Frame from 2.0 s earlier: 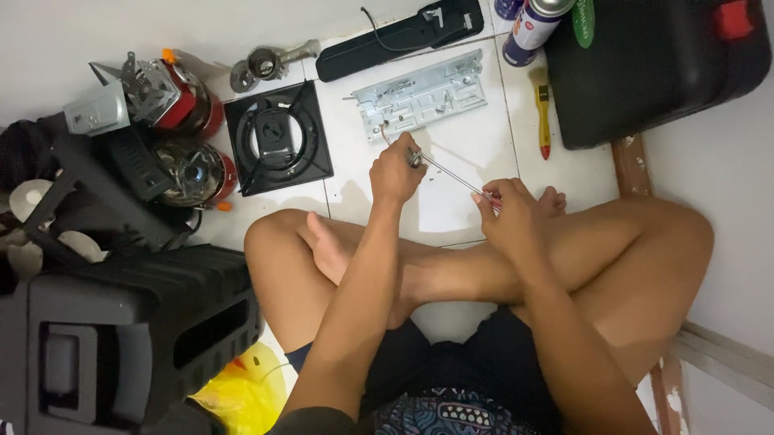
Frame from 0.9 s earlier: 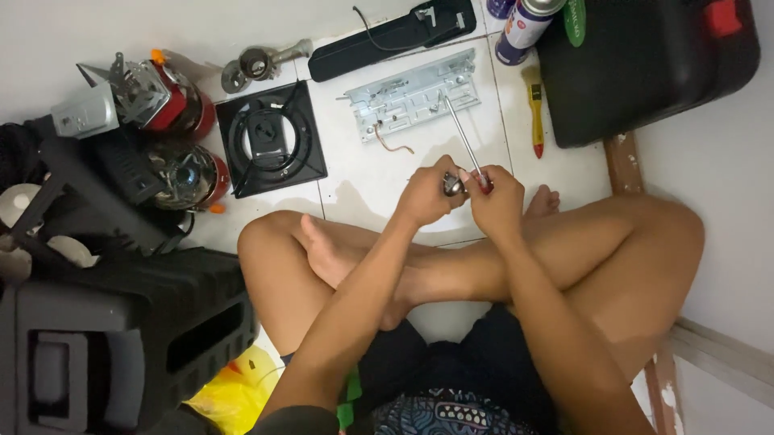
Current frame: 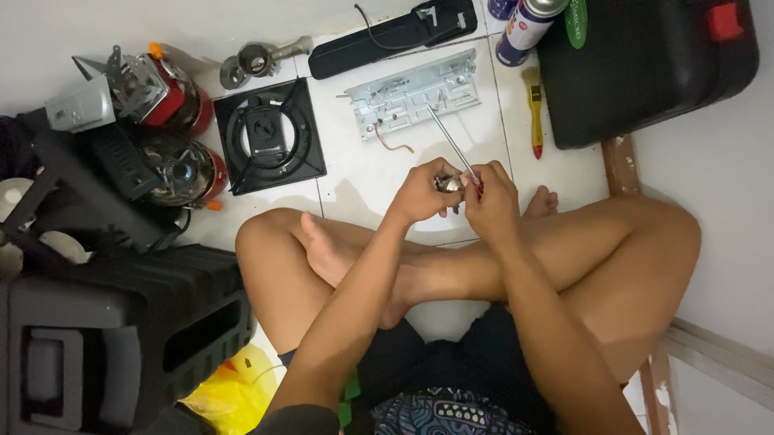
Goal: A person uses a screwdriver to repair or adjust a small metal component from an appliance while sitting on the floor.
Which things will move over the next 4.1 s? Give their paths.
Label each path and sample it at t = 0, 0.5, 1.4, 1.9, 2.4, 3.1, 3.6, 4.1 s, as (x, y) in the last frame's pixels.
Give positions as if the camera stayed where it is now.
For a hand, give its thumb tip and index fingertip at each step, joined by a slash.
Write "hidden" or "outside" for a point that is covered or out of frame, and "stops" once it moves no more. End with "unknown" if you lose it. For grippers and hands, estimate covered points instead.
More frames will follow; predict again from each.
red-handled screwdriver: (458, 152) (469, 147) (464, 151) (448, 162) (447, 164) (435, 171) (447, 161) (452, 159)
metal gas valve body: (447, 186) (449, 184) (450, 185) (440, 195) (431, 205) (426, 217) (437, 200) (444, 193)
left hand: (460, 198)/(457, 182) (462, 195)/(459, 181) (464, 197)/(458, 182) (453, 208)/(448, 194) (447, 211)/(443, 203) (448, 215)/(440, 212) (453, 214)/(446, 198) (456, 207)/(448, 192)
right hand: (467, 181)/(468, 176) (465, 177)/(473, 177) (471, 182)/(472, 179) (462, 191)/(461, 186) (455, 195)/(453, 192) (451, 202)/(448, 197) (454, 190)/(460, 189) (461, 192)/(465, 190)

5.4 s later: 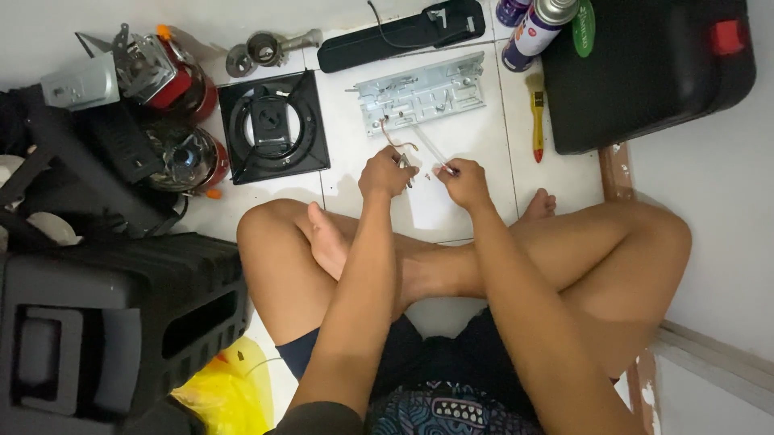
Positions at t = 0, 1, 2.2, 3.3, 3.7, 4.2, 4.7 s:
red-handled screwdriver: (438, 158) (491, 157) stops
metal gas valve body: (403, 163) (434, 174) (395, 165) (381, 162) hidden hidden hidden
round metal valve cover: hidden hidden (451, 178) (430, 164) (415, 159) stops
left hand: (410, 171)/(400, 163) (438, 186)/(431, 169) (396, 169)/(392, 163) (430, 161)/(431, 153) (408, 154)/(407, 151) stops
right hand: (439, 172)/(442, 172) (458, 141)/(436, 149) (457, 150)/(441, 152) (439, 166)/(426, 143) (459, 166)/(457, 157) (439, 177)/(439, 170) (435, 179)/(433, 172)

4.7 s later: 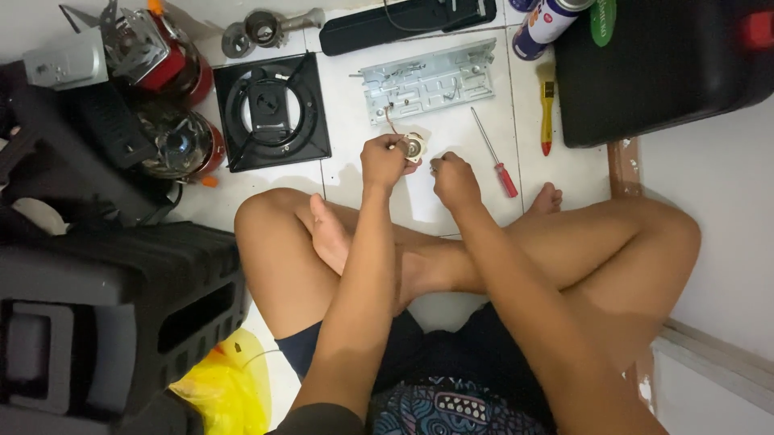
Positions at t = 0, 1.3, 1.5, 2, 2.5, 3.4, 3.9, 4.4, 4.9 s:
right hand: (435, 172)/(433, 165) (436, 147)/(431, 145) (451, 168)/(447, 168) (450, 170)/(447, 172) (452, 171)/(451, 172) (443, 161)/(441, 160) (438, 166)/(439, 167) (452, 164)/(448, 161) (446, 170)/(445, 171)

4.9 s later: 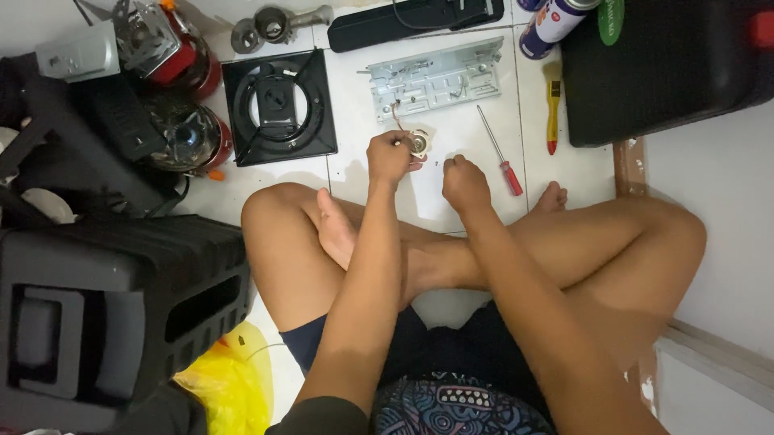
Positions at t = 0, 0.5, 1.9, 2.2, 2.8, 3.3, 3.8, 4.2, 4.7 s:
metal gas valve body: hidden hidden hidden hidden hidden (399, 149) (396, 140) (435, 146) (441, 142)
round metal valve cover: (418, 144) (417, 143) (414, 140) (424, 145) (431, 148) (435, 155) (428, 156) hidden hidden
black rubber diaphragm disc: hidden hidden hidden hidden hidden hidden (396, 136) (436, 141) (446, 140)
left hand: (409, 141)/(412, 137) (409, 139)/(413, 135) (401, 138)/(403, 132) (411, 147)/(415, 142) (415, 148)/(420, 142) (410, 154)/(390, 142) (385, 119)/(398, 122) (421, 125)/(434, 116) (433, 134)/(436, 115)
right hand: (451, 170)/(450, 171) (437, 165)/(434, 170) (431, 163)/(430, 163) (448, 145)/(445, 143) (440, 147)/(438, 149) (446, 152)/(448, 153) (467, 138)/(471, 135) (438, 155)/(450, 139) (445, 149)/(452, 139)

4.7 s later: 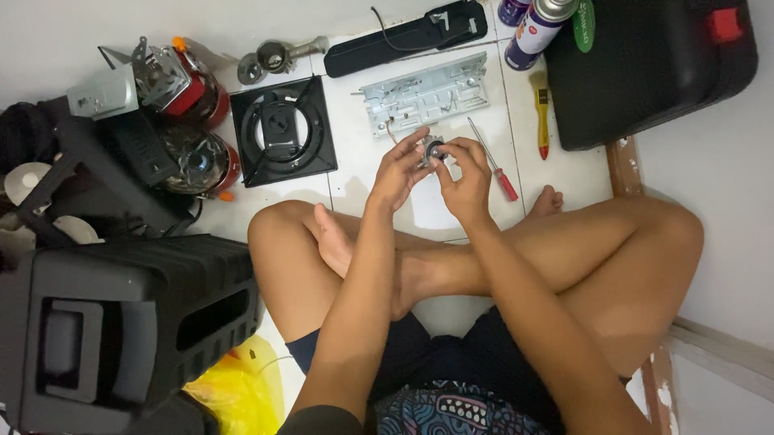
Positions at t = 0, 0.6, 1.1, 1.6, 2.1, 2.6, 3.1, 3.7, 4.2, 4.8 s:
metal gas valve body: (431, 152) (430, 155) (417, 174) (415, 181) (415, 180) (417, 178) (430, 161) (430, 152) (431, 154) (404, 148)
black rubber diaphragm disc: (435, 150) (436, 152) (421, 171) (418, 178) (419, 179) (420, 177) (436, 156) (437, 144) (438, 144) (451, 148)
left hand: (423, 145)/(426, 128) (427, 145)/(426, 132) (417, 143)/(417, 168) (419, 151)/(412, 172) (420, 155)/(413, 177) (424, 147)/(422, 167) (429, 138)/(428, 141) (420, 134)/(423, 139) (421, 135)/(425, 143) (394, 126)/(388, 138)
right hand: (434, 159)/(438, 149) (439, 153)/(440, 149) (412, 184)/(413, 160) (406, 196)/(414, 166) (412, 192)/(417, 170) (429, 175)/(422, 171) (442, 158)/(440, 152) (449, 148)/(445, 142) (448, 148)/(444, 150) (465, 149)/(461, 151)

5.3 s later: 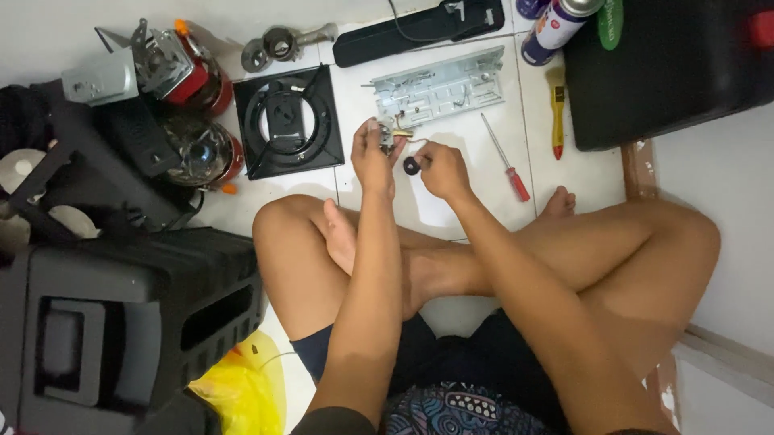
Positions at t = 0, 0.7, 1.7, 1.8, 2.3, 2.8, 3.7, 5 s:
red-handled screwdriver: (504, 158) (498, 169) (438, 191) (438, 191) (446, 193) (457, 187) (464, 183) (474, 183)
metal gas valve body: (387, 135) (397, 150) (406, 143) (406, 143) (413, 139) (422, 135) (420, 156) (425, 163)
left hand: (373, 123)/(373, 119) (376, 136)/(383, 134) (385, 115)/(400, 124) (386, 115)/(400, 124) (396, 114)/(409, 124) (412, 119)/(426, 120) (414, 132)/(425, 140) (429, 147)/(435, 155)
right hand: (423, 160)/(419, 159) (504, 186)/(509, 191) (450, 213)/(441, 214) (451, 211)/(440, 213) (461, 204)/(445, 213) (474, 189)/(461, 213) (469, 201)/(482, 188) (483, 196)/(496, 189)

